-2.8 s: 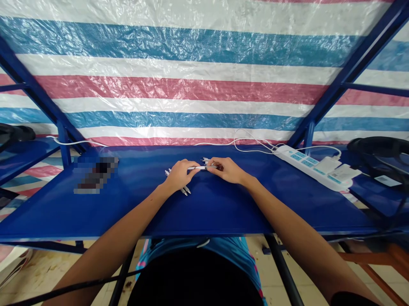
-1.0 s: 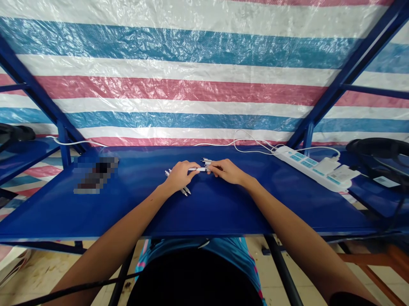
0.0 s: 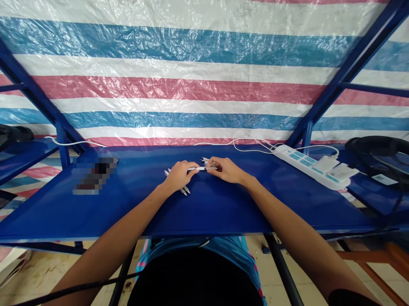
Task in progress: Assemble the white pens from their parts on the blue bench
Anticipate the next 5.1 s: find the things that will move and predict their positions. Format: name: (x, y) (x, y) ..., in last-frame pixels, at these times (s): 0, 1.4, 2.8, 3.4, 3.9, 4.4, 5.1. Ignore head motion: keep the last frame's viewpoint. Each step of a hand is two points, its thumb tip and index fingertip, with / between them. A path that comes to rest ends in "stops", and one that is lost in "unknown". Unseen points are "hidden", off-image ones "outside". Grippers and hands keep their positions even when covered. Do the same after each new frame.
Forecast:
right hand: (206, 171)/(209, 171) (206, 167)/(211, 175) (209, 170)/(204, 171) (210, 173)/(207, 174) (211, 172)/(207, 174) (215, 170)/(211, 174) (218, 171)/(215, 174)

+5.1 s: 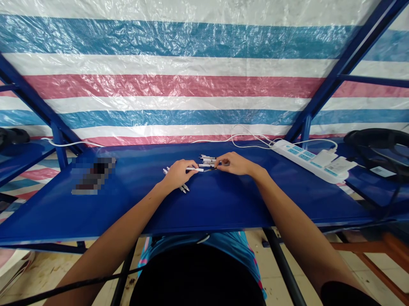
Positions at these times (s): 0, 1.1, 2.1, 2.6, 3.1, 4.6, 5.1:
left hand: (197, 170)/(198, 171) (195, 170)/(197, 171) (194, 169)/(197, 170) (194, 168)/(197, 169) (190, 165)/(193, 165) (196, 170)/(198, 172) (195, 170)/(197, 171)

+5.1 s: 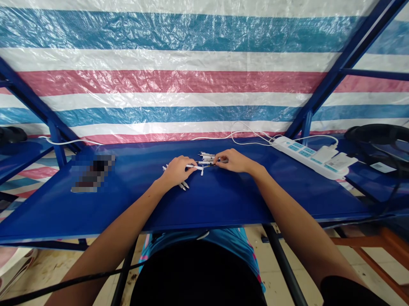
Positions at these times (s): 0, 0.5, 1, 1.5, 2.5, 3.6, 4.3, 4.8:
white pen barrel: (194, 167) (194, 168) (195, 169) (196, 171) (197, 171) (197, 171) (200, 173) (202, 174)
left hand: (195, 167)/(197, 168) (196, 169)/(197, 170) (197, 171)/(199, 172) (199, 171)/(200, 172) (198, 172)/(199, 173) (199, 172)/(200, 172) (203, 173)/(204, 173) (200, 174)/(198, 175)

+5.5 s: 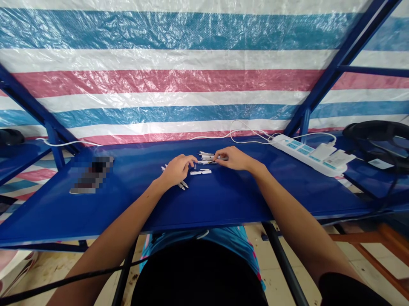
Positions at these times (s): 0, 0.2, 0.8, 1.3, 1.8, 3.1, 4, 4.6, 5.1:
left hand: (184, 165)/(198, 164) (186, 166)/(199, 166) (196, 171)/(195, 174) (199, 171)/(198, 173) stops

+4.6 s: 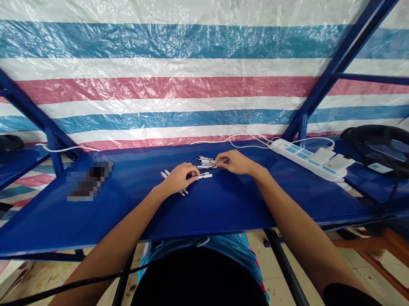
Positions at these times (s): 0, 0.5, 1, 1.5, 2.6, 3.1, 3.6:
right hand: (216, 165)/(213, 168) (216, 171)/(214, 171) (219, 166)/(217, 167) (222, 164)/(220, 165) (209, 166)/(202, 167) stops

